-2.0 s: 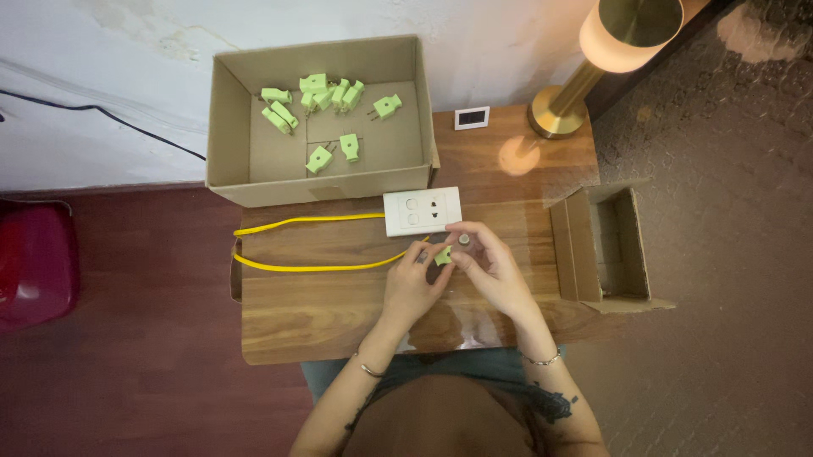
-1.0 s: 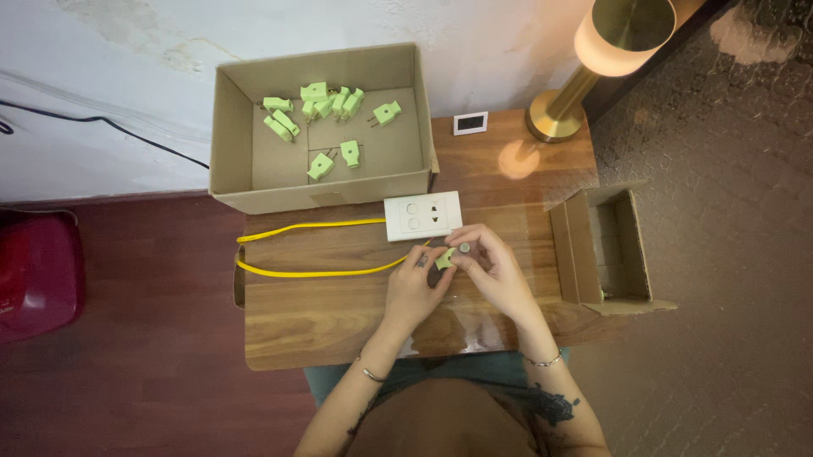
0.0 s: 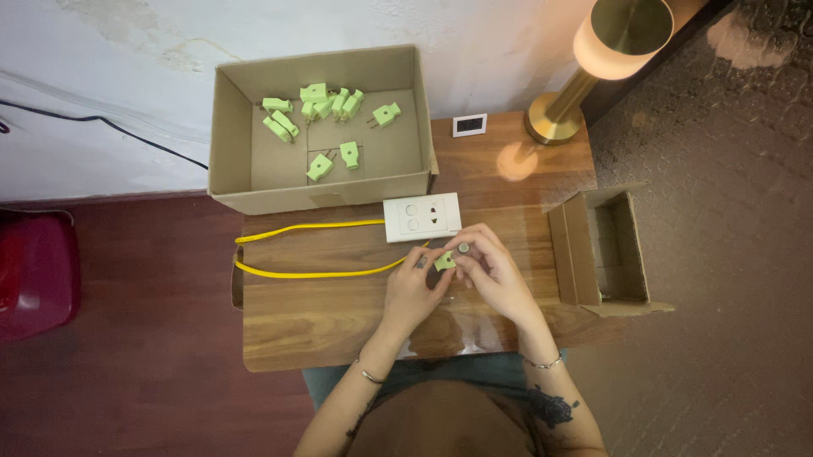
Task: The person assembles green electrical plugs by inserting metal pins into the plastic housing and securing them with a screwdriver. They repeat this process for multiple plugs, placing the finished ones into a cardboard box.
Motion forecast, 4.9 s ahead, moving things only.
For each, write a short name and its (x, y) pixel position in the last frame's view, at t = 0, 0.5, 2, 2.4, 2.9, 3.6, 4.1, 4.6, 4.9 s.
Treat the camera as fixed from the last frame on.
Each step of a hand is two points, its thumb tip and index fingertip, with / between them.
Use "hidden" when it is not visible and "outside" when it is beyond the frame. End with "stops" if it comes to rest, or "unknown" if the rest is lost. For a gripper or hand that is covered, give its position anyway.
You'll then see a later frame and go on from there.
clear-handled screwdriver: (461, 249) (465, 254) (460, 247) (463, 254) (458, 248) (459, 256) (461, 252) (479, 243) (507, 231)
right hand: (458, 255)/(447, 248) (444, 265)/(452, 249) (463, 252)/(447, 237) (451, 260)/(450, 247) (465, 252)/(443, 233) (449, 264)/(448, 257) (447, 261)/(448, 246) (470, 250)/(470, 235) (503, 236)/(509, 228)

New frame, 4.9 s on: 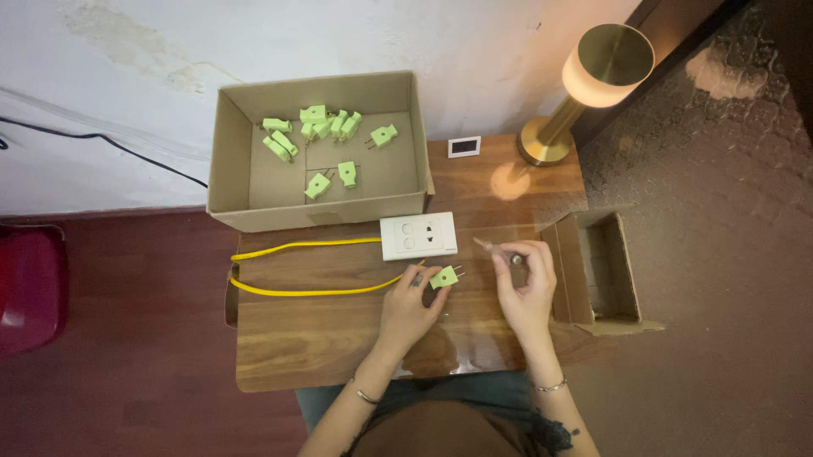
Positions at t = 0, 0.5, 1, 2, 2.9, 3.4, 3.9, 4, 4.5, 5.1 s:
metal plug pin: (459, 267) (459, 267) (458, 269) (457, 266) (458, 286) stops
metal plug pin: (461, 274) (461, 274) (461, 275) (460, 273) (458, 294) stops
left hand: (448, 291)/(441, 274) (448, 290)/(441, 273) (448, 291)/(440, 274) (444, 292)/(439, 273) (439, 306)/(439, 281) stops
right hand: (496, 255)/(502, 247) (496, 259)/(503, 257) (492, 262)/(501, 257) (473, 273)/(466, 266) (461, 288)/(458, 276) (448, 302)/(447, 281) (448, 301)/(448, 282) (448, 301)/(448, 282) (451, 299)/(449, 280) (466, 278)/(460, 268)

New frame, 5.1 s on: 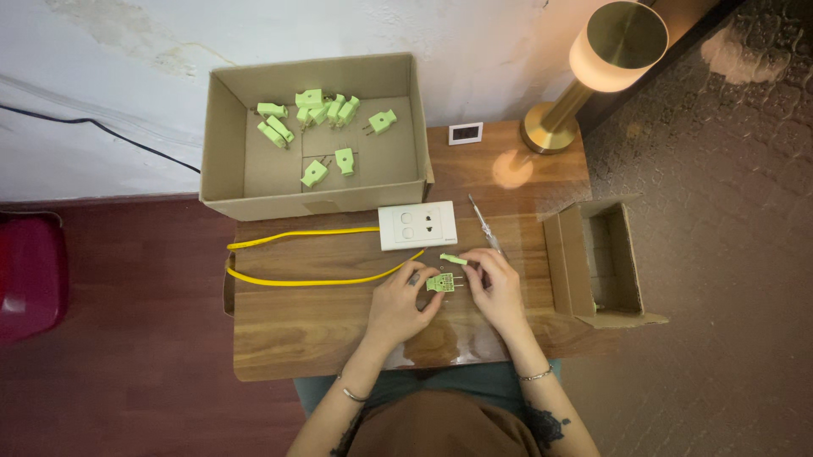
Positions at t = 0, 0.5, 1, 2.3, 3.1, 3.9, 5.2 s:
right hand: (465, 268)/(460, 258) (465, 268)/(452, 258) (461, 268)/(452, 257) (464, 279)/(461, 277) (473, 272)/(472, 273) (473, 272)/(472, 270) (468, 279)/(468, 278)

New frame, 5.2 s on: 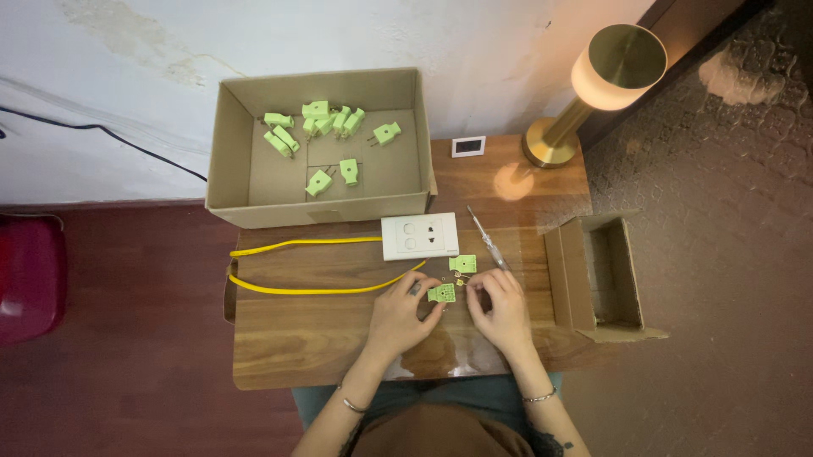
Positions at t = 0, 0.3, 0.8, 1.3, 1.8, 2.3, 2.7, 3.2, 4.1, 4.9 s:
left hand: (440, 309)/(439, 288) (440, 309)/(439, 288) (441, 309)/(439, 288) (440, 310)/(440, 288) (425, 292)/(428, 281) (414, 273)/(419, 267) (419, 279)/(420, 276) (422, 299)/(425, 299) stops
right hand: (470, 290)/(469, 290) (473, 289)/(472, 287) (455, 304)/(453, 288) stops

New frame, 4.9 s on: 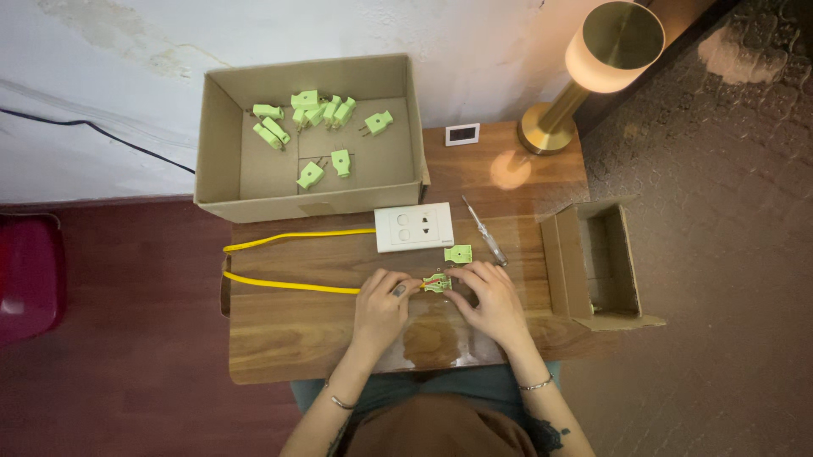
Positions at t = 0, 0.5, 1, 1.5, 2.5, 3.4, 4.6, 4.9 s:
metal plug pin: hidden (458, 271) (458, 271) (449, 285) stops
right hand: (446, 294)/(447, 275) (466, 277)/(464, 273) (465, 276)/(465, 273) (455, 287)/(455, 287) (453, 298)/(459, 300) (466, 271)/(464, 270) (462, 278)/(453, 281) (453, 282)/(452, 281)

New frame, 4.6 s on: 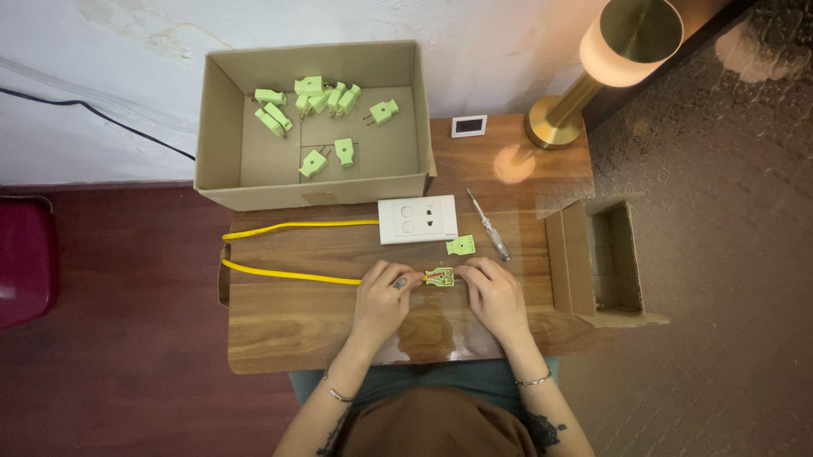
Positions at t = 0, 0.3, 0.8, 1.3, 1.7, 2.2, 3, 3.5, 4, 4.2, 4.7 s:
right hand: (465, 273)/(456, 275) (456, 276)/(455, 275) (452, 281)/(451, 275) (451, 282)/(452, 275) (452, 282)/(452, 273) (452, 282)/(452, 276) (462, 272)/(458, 266) (470, 263)/(462, 251) (476, 260)/(472, 248) (474, 262)/(470, 246) (468, 266)/(470, 244)

